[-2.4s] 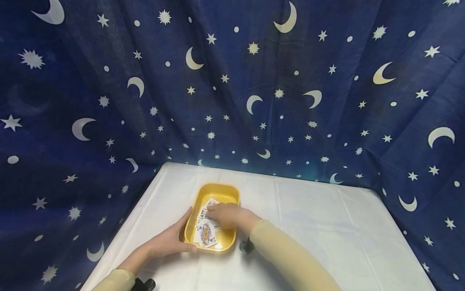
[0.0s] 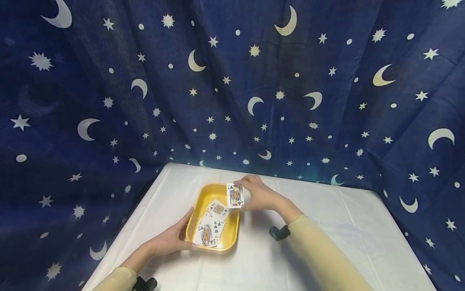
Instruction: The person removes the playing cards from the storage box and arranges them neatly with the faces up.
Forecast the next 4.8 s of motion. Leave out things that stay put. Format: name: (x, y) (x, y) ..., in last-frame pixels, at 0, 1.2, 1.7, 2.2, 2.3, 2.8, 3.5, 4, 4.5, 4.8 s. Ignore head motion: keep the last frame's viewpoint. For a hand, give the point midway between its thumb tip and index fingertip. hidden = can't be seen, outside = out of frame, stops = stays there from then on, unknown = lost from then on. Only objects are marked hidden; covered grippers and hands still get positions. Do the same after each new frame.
king of spades playing card: (235, 196) (270, 206) (267, 208) stops
right hand: (237, 198) (275, 209) (272, 210) (270, 211) (270, 211) (270, 211) (267, 202) (253, 197) (226, 208) (216, 219)

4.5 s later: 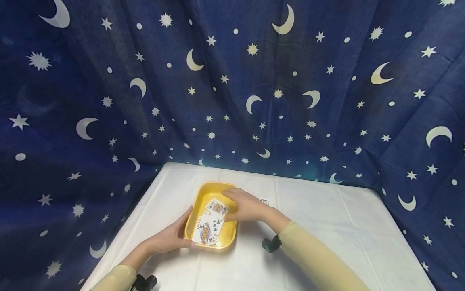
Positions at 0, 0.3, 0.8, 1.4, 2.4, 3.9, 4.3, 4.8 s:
queen of spades playing card: (205, 234) (205, 234) (205, 234) (206, 233) (205, 229) (268, 191) (281, 199) (287, 208)
right hand: (224, 206) (214, 217) (211, 231) (209, 234) (211, 231) (273, 192) (287, 200) (292, 210)

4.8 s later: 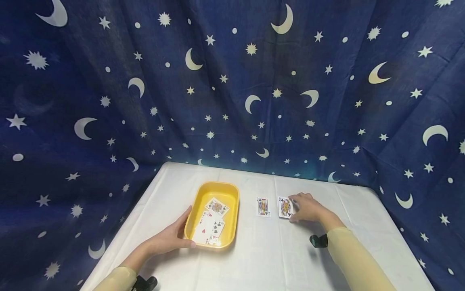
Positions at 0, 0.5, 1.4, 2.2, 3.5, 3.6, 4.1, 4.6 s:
ace of hearts playing card: (203, 230) (203, 230) (203, 230) (203, 230) (203, 230) (203, 230) (203, 230) (209, 223)
right hand: (291, 209) (292, 211) (291, 212) (291, 211) (223, 218) (221, 222) (214, 234) (218, 226)

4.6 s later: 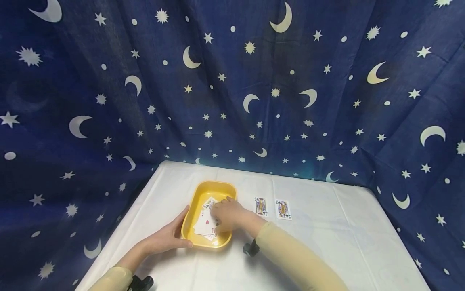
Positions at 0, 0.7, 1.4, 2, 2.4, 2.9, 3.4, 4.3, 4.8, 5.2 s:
ace of hearts playing card: (206, 222) (207, 222) (206, 222) (217, 207) (233, 199) (261, 197) (285, 199) (304, 211) stops
right hand: (216, 226) (212, 227) (212, 226) (219, 208) (237, 200) (265, 197) (290, 201) (309, 213) (310, 216) (311, 216)

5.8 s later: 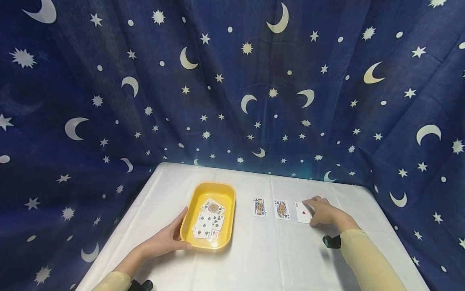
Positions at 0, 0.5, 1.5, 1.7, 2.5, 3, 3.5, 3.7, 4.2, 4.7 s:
right hand: (309, 215) (309, 216) (288, 200) (271, 200) (225, 211) (211, 224) (208, 230) stops

